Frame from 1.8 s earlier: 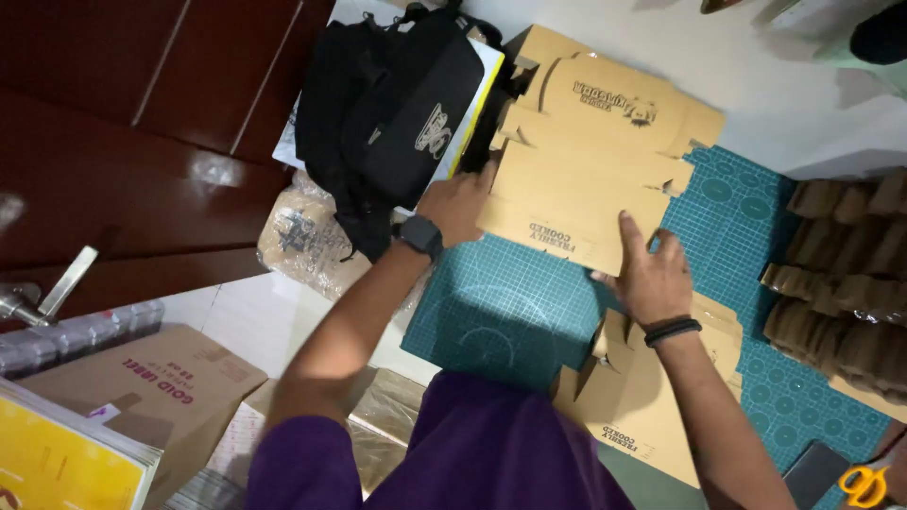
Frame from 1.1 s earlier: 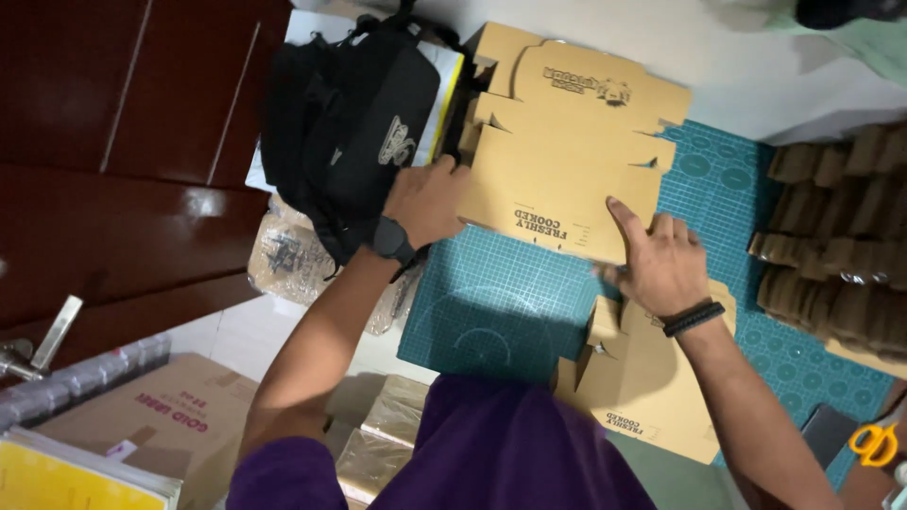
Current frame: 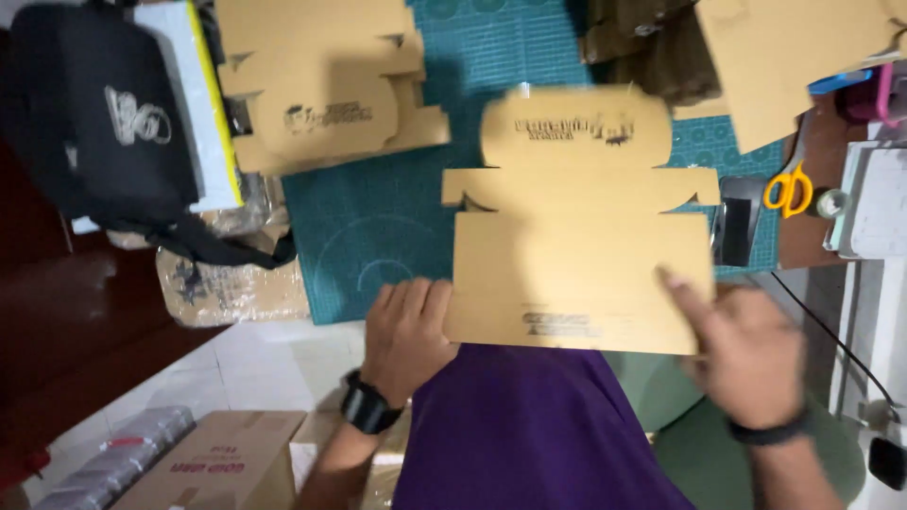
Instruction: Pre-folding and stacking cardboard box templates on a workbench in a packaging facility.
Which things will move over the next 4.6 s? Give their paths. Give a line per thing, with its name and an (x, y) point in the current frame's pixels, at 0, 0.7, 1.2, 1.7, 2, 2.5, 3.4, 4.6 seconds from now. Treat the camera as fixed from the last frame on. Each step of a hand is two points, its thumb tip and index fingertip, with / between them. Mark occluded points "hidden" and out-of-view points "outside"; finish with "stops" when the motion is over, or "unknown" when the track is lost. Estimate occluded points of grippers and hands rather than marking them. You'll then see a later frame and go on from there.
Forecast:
small cardboard box template: (581, 227) (563, 211) stops
smartphone: (735, 221) (749, 209) (751, 206) (737, 218) (741, 217) (738, 217) (732, 222) (743, 217)
left hand: (451, 299)/(444, 302) (486, 302)/(479, 264) (497, 295)/(485, 253) (495, 298)/(481, 252) (496, 302)/(484, 253) (494, 305)/(480, 253) stops
right hand: (700, 353)/(671, 276) (709, 232)/(770, 225) (715, 231)/(770, 218) (736, 261)/(761, 239) (733, 261)/(766, 234) (732, 259)/(760, 237) (737, 259)/(758, 238) (615, 292)/(623, 233)

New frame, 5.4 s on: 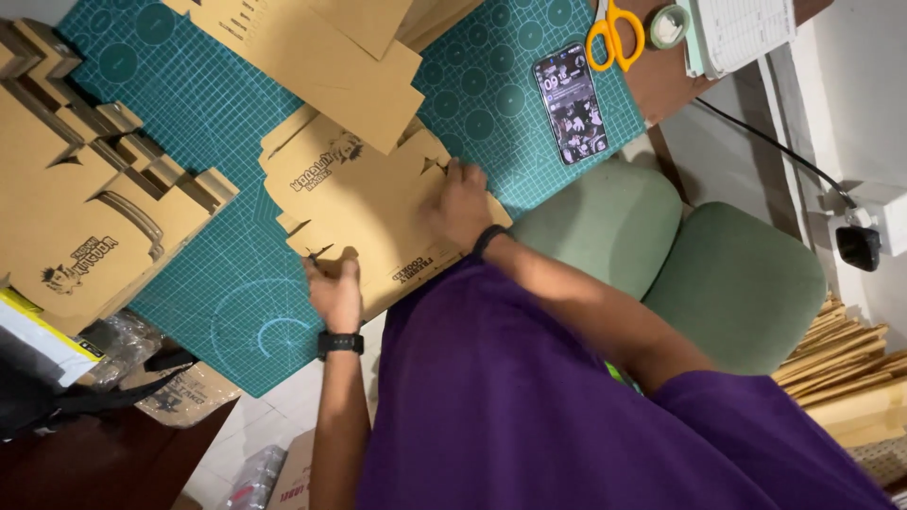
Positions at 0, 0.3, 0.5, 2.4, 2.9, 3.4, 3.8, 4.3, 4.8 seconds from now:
stack of small cardboard box templates: (371, 213) (371, 212) (370, 212) (398, 265) (398, 203) (326, 191) (20, 258) (7, 202) (40, 211)
left hand: (353, 259)/(302, 256) (338, 262)/(312, 257) (358, 262)/(323, 266) (325, 285)/(302, 264) (367, 250)/(322, 252) (322, 288)/(292, 292) (48, 374)/(22, 363) outside (18, 280)/(17, 286)
right hand: (431, 206)/(453, 160) (427, 214)/(448, 170) (424, 220)/(450, 178) (442, 231)/(440, 179) (451, 201)/(446, 180) (408, 221)/(412, 186) (155, 274)/(158, 240) (98, 206)/(131, 189) (204, 191)/(209, 177)

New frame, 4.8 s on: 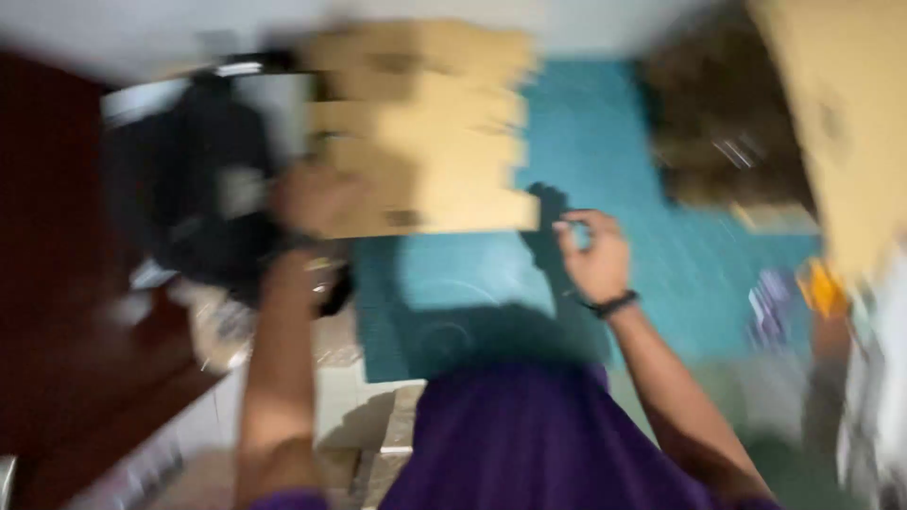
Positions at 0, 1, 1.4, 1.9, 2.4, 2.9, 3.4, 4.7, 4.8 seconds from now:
smartphone: (772, 307) (754, 320) (762, 319) (773, 318) (770, 344) (750, 363) (730, 394) (692, 381) (690, 376)
left hand: (367, 187)/(336, 185) (425, 309)/(413, 302) (462, 321)/(451, 315) (578, 342)/(573, 335) (746, 369)/(738, 332) (726, 382)/(709, 338) (717, 383)/(694, 328) (658, 368)/(674, 321) (660, 366)/(674, 316)
right hand: (568, 225)/(576, 218) (753, 353)/(784, 363) (767, 351)/(793, 353) (737, 349)/(784, 337) (770, 411)/(784, 352) (752, 433)/(755, 369) (738, 458)/(723, 372) (730, 407)/(675, 370) (721, 406)/(674, 367)

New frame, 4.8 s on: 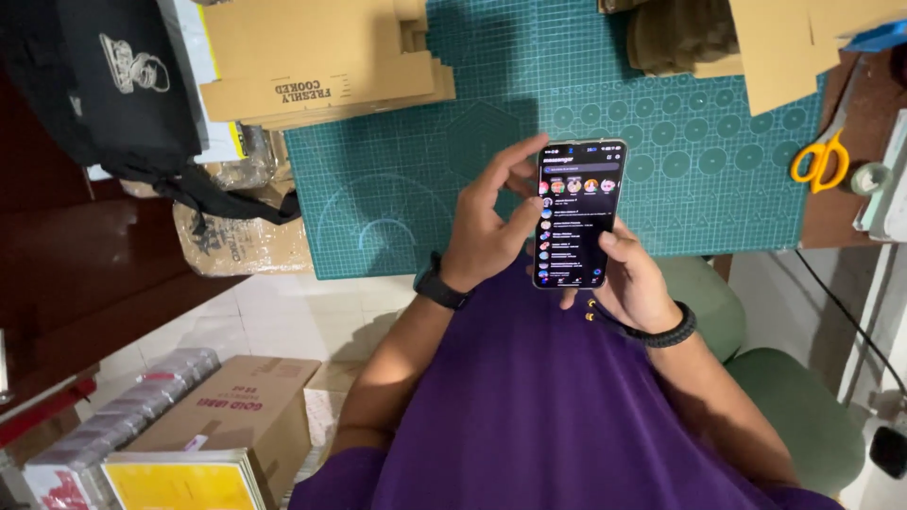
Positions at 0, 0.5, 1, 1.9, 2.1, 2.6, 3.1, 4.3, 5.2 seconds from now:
smartphone: (578, 214) (582, 200) (595, 207) (595, 212) (596, 211) (605, 201) (593, 205) (604, 197) (606, 196)
left hand: (537, 200)/(541, 136) (543, 204)/(537, 121) (553, 225)/(551, 140) (552, 273)/(536, 174) (553, 273)/(543, 174) (556, 255)/(548, 157) (543, 185)/(535, 133) (555, 221)/(561, 192) (566, 254)/(562, 192)
right hand: (599, 238)/(561, 205) (602, 232)/(570, 190) (612, 224)/(583, 200) (590, 297)/(581, 213) (596, 292)/(584, 207) (597, 286)/(584, 201) (590, 281)/(574, 205) (602, 281)/(585, 197) (595, 275)/(592, 194)

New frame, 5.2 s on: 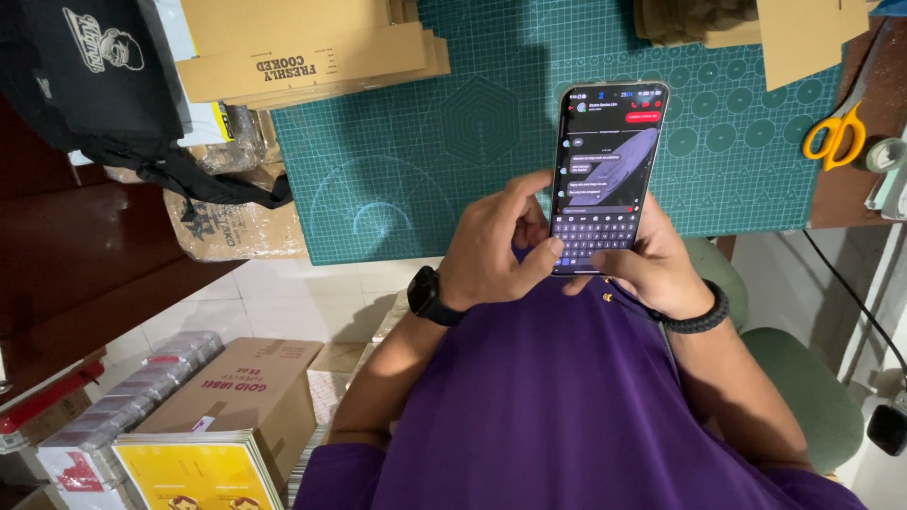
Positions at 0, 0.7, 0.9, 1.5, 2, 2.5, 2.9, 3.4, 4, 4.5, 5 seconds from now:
smartphone: (605, 178) (603, 181) (603, 180) (602, 177) (603, 178) (603, 179) (606, 180) (617, 180) (724, 168) (741, 163) (732, 176)
large cardboard box template: (808, 31) (808, 31) (808, 31) (808, 31) (808, 31) (808, 31) (808, 31) (808, 31) (808, 31) outside outside
left hand: (562, 242)/(558, 176) (557, 248)/(555, 177) (558, 247)/(555, 177) (558, 254)/(552, 172) (557, 250)/(552, 170) (559, 246)/(552, 172) (561, 253)/(556, 174) (579, 253)/(574, 174) (581, 160)/(579, 125) outside (738, 53)/outside
right hand: (593, 262)/(591, 176) (592, 261)/(588, 180) (600, 250)/(591, 173) (577, 267)/(584, 185) (593, 258)/(589, 170) (585, 272)/(584, 184) (616, 247)/(597, 172) (642, 213)/(604, 175) (763, 168)/(732, 173) (756, 176)/(768, 178) (896, 154)/outside

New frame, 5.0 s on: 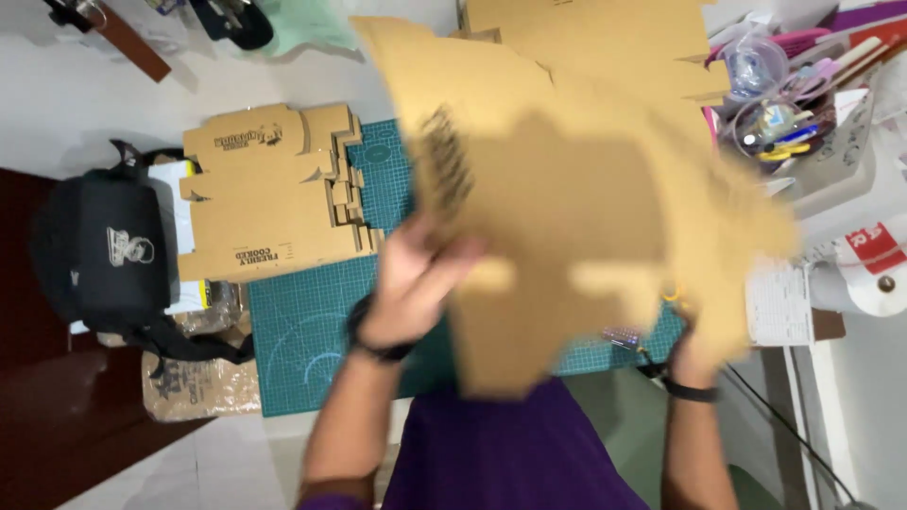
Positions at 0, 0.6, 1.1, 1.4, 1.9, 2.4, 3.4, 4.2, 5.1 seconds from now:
large cardboard box template: (581, 198) (615, 180) (605, 58) (598, 65) (598, 76) (607, 76) hidden hidden hidden
stack of large cardboard box templates: (595, 35) (595, 35) (595, 35) (595, 35) (598, 23) (624, 34) (636, 286) (399, 316) (399, 345)
left hand: (473, 250)/(464, 217) (480, 121)/(472, 131) (482, 43)/(474, 57) (510, 58)/(497, 77) (541, 66)/(514, 79) (522, 27)/(518, 31) (527, 338)/(522, 298) (392, 336)/(365, 313) (389, 362)/(354, 332)
right hand: (696, 294)/(705, 277) (685, 289)/(700, 229) (649, 165)/(626, 199) (734, 22)/(737, 46) (667, 10)/(680, 55) (679, 2)/(688, 38) (781, 302)/(795, 275) (503, 312)/(517, 280) (480, 355)/(505, 311)

